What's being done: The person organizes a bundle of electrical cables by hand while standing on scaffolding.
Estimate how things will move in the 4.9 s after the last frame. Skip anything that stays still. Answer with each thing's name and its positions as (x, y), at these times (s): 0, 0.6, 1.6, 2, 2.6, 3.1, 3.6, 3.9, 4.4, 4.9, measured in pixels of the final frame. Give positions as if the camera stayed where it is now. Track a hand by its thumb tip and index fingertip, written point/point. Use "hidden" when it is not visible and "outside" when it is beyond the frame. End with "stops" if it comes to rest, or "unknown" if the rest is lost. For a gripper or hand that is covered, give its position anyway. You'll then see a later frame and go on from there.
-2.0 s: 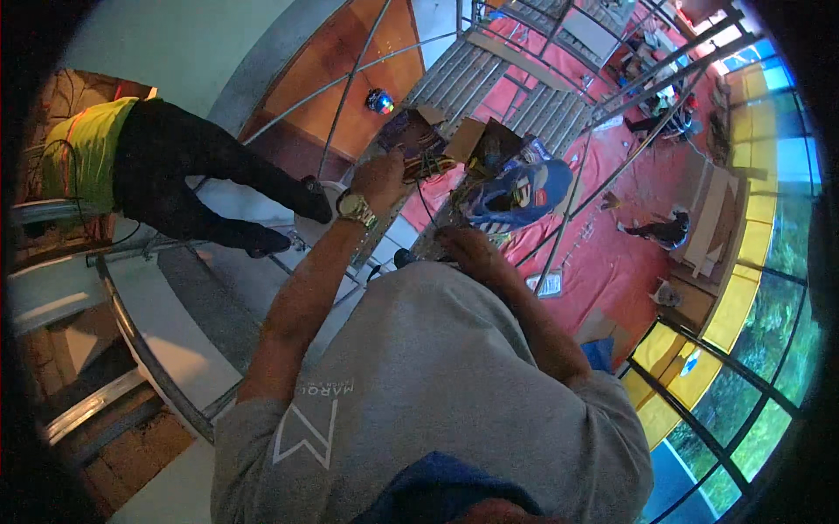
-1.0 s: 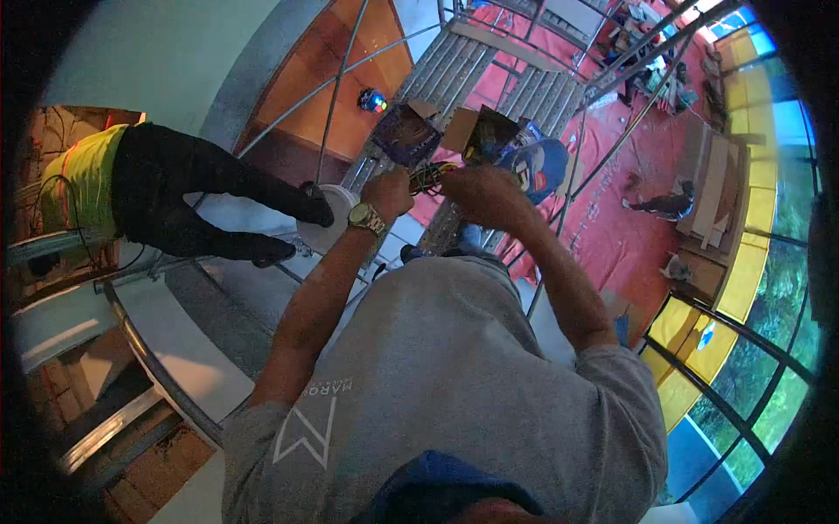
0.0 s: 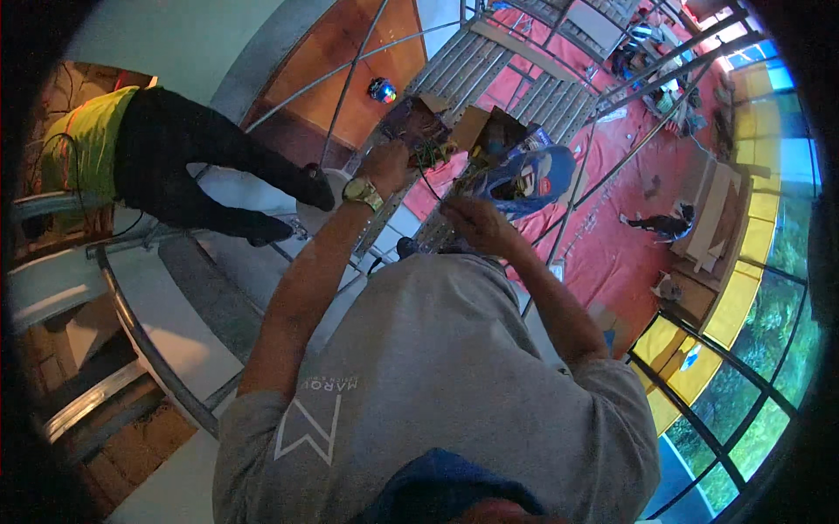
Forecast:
bundle of multicolored cables: (427, 156) (461, 202) (462, 205) (433, 168) (436, 188) (464, 188) (444, 180) (472, 185) (429, 178) (468, 180)
left hand: (406, 165)/(397, 158) (426, 205)/(425, 190) (431, 206)/(431, 170) (404, 178)/(396, 133) (405, 216)/(412, 188) (416, 193)/(413, 173) (410, 180)/(408, 163) (423, 185)/(422, 167) (404, 179)/(404, 159) (424, 190)/(423, 156)
right hand: (450, 208)/(448, 205) (449, 168)/(449, 162) (455, 181)/(450, 176) (450, 217)/(450, 207) (451, 171)/(448, 166) (447, 173)/(443, 175) (472, 169)/(474, 169) (453, 164)/(453, 152) (453, 188)/(454, 183) (451, 191)/(444, 185)

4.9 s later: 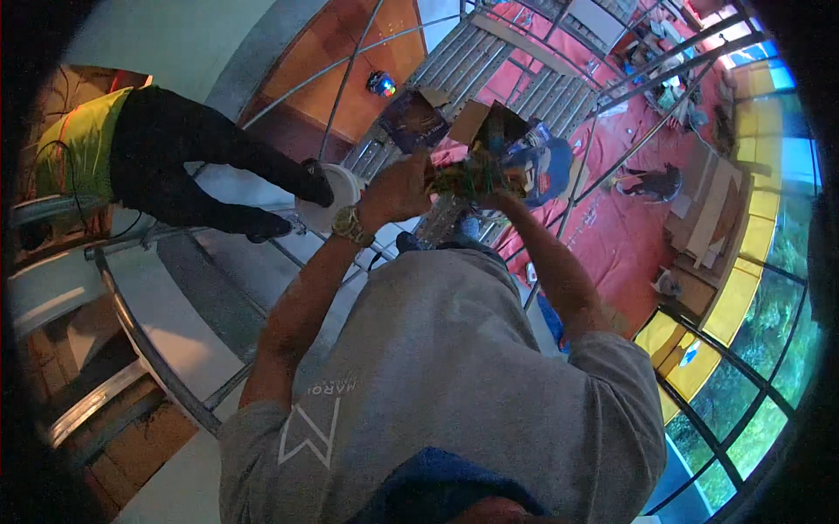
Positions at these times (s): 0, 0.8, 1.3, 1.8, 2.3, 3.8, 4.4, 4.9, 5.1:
bundle of multicolored cables: (468, 178) (442, 194) (432, 189) (465, 171) (437, 142) (440, 133) (452, 175) (487, 196) (489, 206)
left hand: (423, 188)/(422, 154) (416, 195)/(417, 172) (400, 193)/(397, 186) (413, 186)/(409, 178) (406, 172)/(399, 164) (411, 169)/(403, 154) (425, 188)/(424, 171) (439, 189)/(443, 174) (448, 188)/(456, 173)
right hand: (450, 188)/(444, 182) (447, 166)/(448, 165) (450, 169)/(444, 161) (451, 175)/(435, 171) (450, 194)/(447, 185) (458, 212)/(456, 204) (478, 167)/(485, 158) (470, 156)/(467, 145) (470, 175)/(457, 169)

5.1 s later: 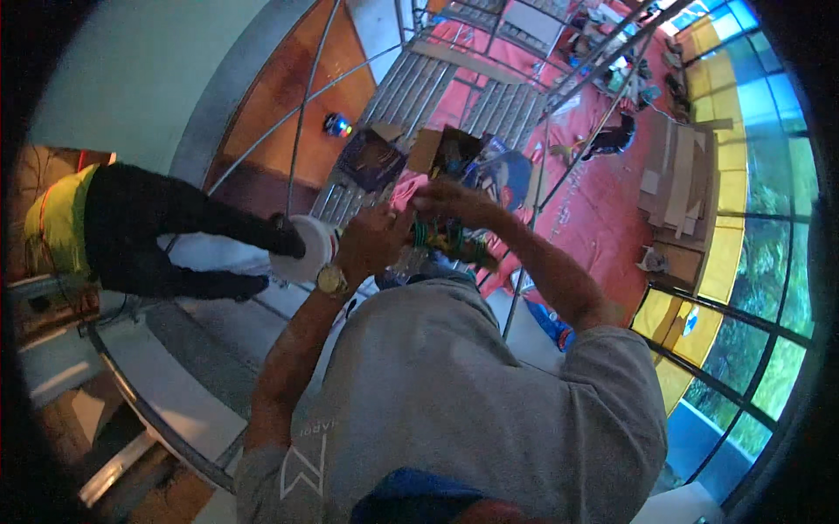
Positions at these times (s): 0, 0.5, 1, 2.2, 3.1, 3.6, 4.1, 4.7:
bundle of multicolored cables: (446, 238) (427, 194) (391, 187) (375, 212) (353, 230) (357, 233) (353, 240) (345, 238)
left hand: (404, 229)/(408, 214) (394, 181)/(381, 151) (418, 207)/(390, 169) (378, 203)/(374, 206) (345, 200)/(354, 208) (334, 200)/(359, 209) (327, 202)/(355, 207) (321, 201)/(350, 208)
right hand: (424, 211)/(411, 207) (425, 159)/(425, 162) (413, 173)/(415, 181) (385, 200)/(384, 186) (396, 189)/(393, 198) (376, 206)/(386, 185) (362, 215)/(354, 191) (357, 208)/(346, 187)

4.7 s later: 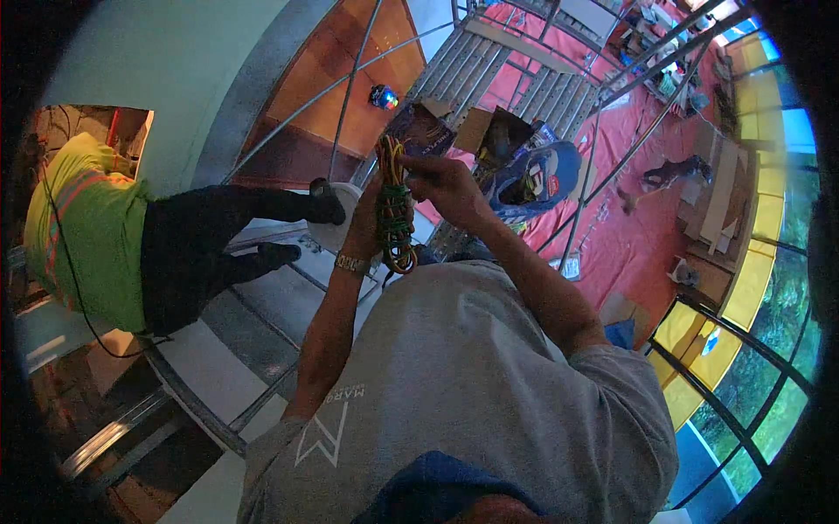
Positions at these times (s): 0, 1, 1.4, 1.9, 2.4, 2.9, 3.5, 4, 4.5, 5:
bundle of multicolored cables: (395, 210) (395, 211) (399, 214) (397, 217) (400, 215) (398, 218) (405, 226) (404, 237) (397, 224) (397, 216)
left hand: (373, 169)/(401, 179) (377, 173)/(399, 184) (389, 177)/(404, 189) (399, 184)/(404, 189) (402, 184)/(400, 191) (400, 187)/(404, 190) (409, 197)/(411, 190) (417, 225)/(410, 224) (399, 198)/(400, 205) (403, 193)/(397, 204)
right hand: (410, 181)/(401, 158) (416, 177)/(408, 160) (422, 160)/(423, 156) (426, 176)/(428, 177) (426, 174)/(423, 170) (428, 181)/(422, 172) (420, 183)/(406, 159) (421, 182)/(406, 188) (440, 171)/(435, 166) (444, 171)/(442, 181)

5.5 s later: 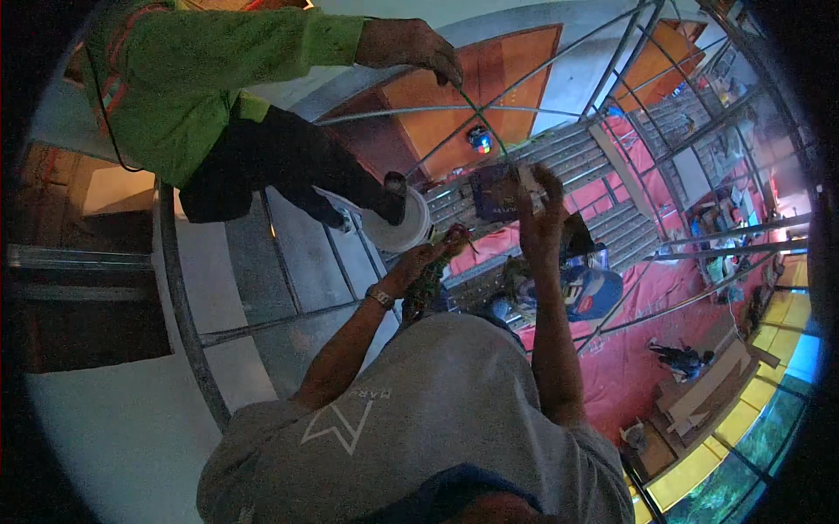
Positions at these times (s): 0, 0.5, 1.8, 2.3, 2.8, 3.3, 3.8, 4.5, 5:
bundle of multicolored cables: (430, 271) (392, 267) (439, 260) (429, 272) (446, 265) (465, 236) (465, 228) (463, 263) (458, 266)
short green wire: (489, 128) hidden (548, 209) (516, 248) (535, 261) (494, 265) (486, 269) (502, 258) (512, 251)
left hand: (441, 245)/(442, 255) (388, 247)/(403, 240) (451, 253)/(452, 243) (441, 268)/(440, 258) (454, 255)/(456, 247) (460, 223)/(468, 219) (465, 222)/(466, 210) (462, 283)/(465, 243) (453, 293)/(463, 251)
right hand: (516, 188)/(529, 170) (479, 206)/(471, 198) (576, 201)/(569, 190) (603, 220)/(591, 201) (604, 226)/(593, 211) (512, 274)/(504, 263) (502, 274)/(496, 266) (476, 285)/(488, 263) (490, 300)/(491, 288)

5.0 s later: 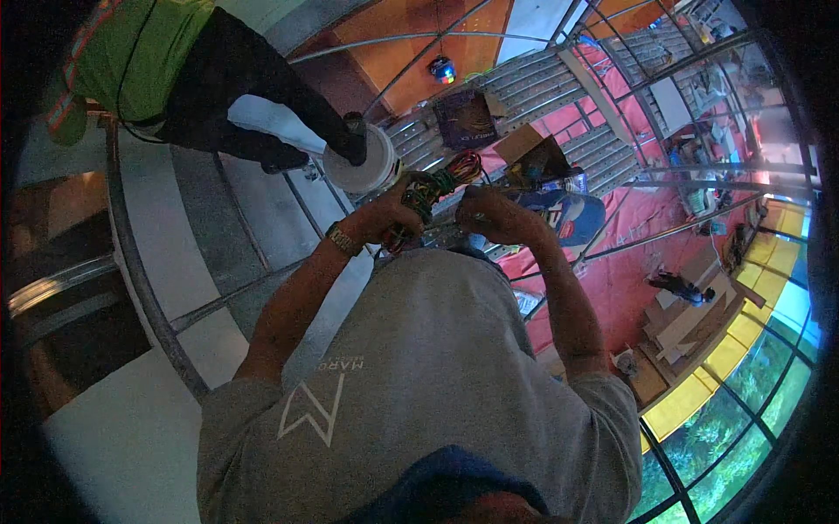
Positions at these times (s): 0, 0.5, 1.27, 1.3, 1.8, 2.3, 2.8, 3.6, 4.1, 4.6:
bundle of multicolored cables: (425, 196) (428, 206) (443, 204) (443, 203) (453, 201) (452, 208) (416, 138) (451, 179) (450, 193) (463, 196)
short green wire: (482, 174) hidden hidden hidden (433, 171) (432, 179) (429, 171) (425, 155) (428, 156) (438, 159)
left hand: (422, 226)/(429, 180) (427, 236)/(428, 198) (422, 226)/(415, 190) (423, 227)/(417, 190) (439, 232)/(433, 175) (420, 231)/(417, 198) (396, 174)/(371, 139) (419, 187)/(412, 155) (416, 212)/(416, 172) (429, 217)/(429, 178)
right hand: (464, 230)/(463, 217) (455, 205)/(453, 196) (465, 182)/(450, 176) (459, 179)/(446, 172) (447, 169)/(441, 167) (456, 169)/(451, 163) (443, 224)/(434, 217) (457, 148)/(448, 139) (453, 131)/(445, 124) (470, 125)/(463, 111)

